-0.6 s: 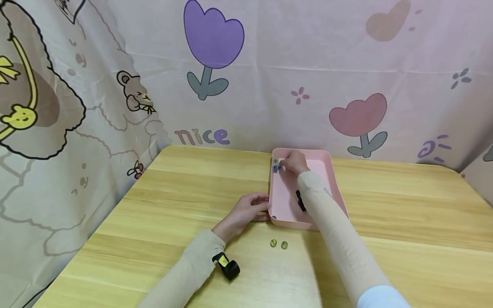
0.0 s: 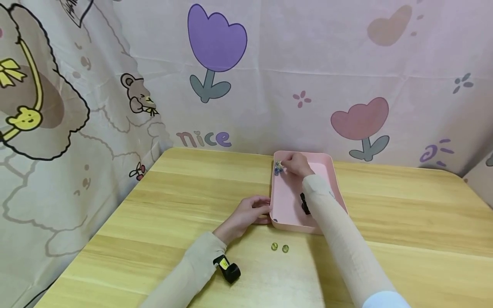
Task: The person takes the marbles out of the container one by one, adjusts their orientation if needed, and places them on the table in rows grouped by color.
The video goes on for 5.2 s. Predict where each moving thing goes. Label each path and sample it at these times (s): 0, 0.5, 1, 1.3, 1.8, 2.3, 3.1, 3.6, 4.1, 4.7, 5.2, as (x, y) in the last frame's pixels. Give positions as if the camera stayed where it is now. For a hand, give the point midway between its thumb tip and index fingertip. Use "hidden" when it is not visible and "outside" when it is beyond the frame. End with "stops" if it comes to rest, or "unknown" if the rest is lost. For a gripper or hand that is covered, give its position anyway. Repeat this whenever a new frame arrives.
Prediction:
yellow glass marble: (280, 164) (281, 163) (281, 158) (284, 158) (290, 159) (290, 162) (287, 169) (300, 171) (310, 177) (311, 177) (304, 180)
right hand: (281, 165) (281, 165) (283, 160) (286, 162) (287, 163) (287, 164) (284, 172) (297, 174) (306, 179) (308, 178) (301, 182)

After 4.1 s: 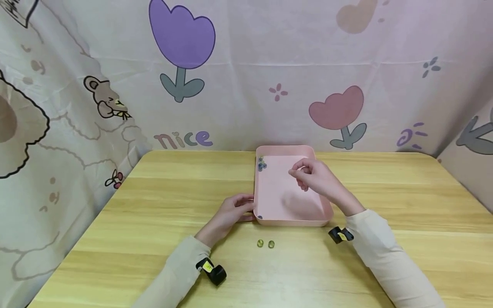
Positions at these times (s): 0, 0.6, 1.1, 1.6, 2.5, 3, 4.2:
yellow glass marble: (290, 172) (291, 172) (285, 175) (285, 180) (294, 197) (287, 207) (284, 242)
right hand: (287, 174) (288, 174) (282, 177) (282, 183) (291, 202) (285, 211) (281, 247)

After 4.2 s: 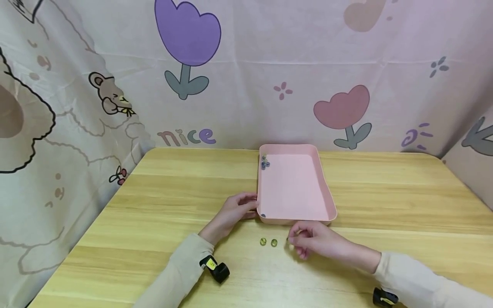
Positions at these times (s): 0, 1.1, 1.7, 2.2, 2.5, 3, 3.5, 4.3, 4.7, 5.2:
right hand: (286, 246) (283, 248) (281, 250) (281, 250) (281, 250) (283, 249) (287, 248) (291, 242) (292, 227) (292, 201)

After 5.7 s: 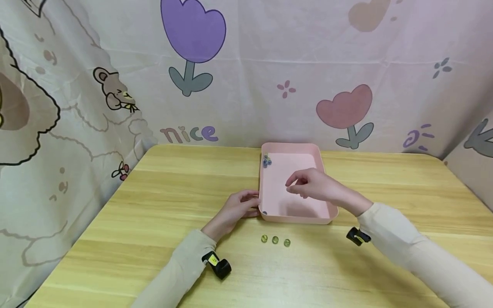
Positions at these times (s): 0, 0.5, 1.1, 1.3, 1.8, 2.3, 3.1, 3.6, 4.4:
right hand: (284, 190) (285, 162) (278, 149) (277, 150) (269, 154) (268, 158) stops

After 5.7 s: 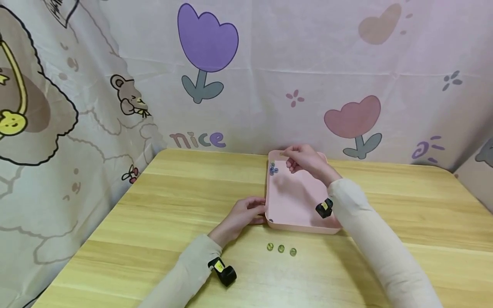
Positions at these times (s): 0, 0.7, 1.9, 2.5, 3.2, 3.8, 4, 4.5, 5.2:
yellow glass marble: (281, 153) (292, 155) (298, 157) (301, 163) (308, 178) (314, 189) (316, 194) (316, 209) (316, 228)
right hand: (279, 156) (290, 157) (296, 158) (298, 164) (306, 180) (313, 192) (314, 196) (314, 212) (314, 233)

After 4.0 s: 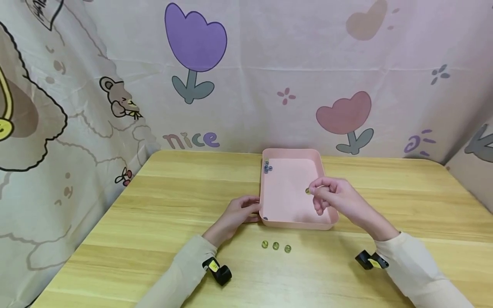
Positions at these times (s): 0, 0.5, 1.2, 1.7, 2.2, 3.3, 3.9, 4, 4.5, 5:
yellow glass marble: (307, 191) (307, 206) (308, 225) (306, 239) (304, 251) stops
right hand: (306, 194) (306, 210) (306, 230) (305, 245) (303, 258) (299, 251) stops

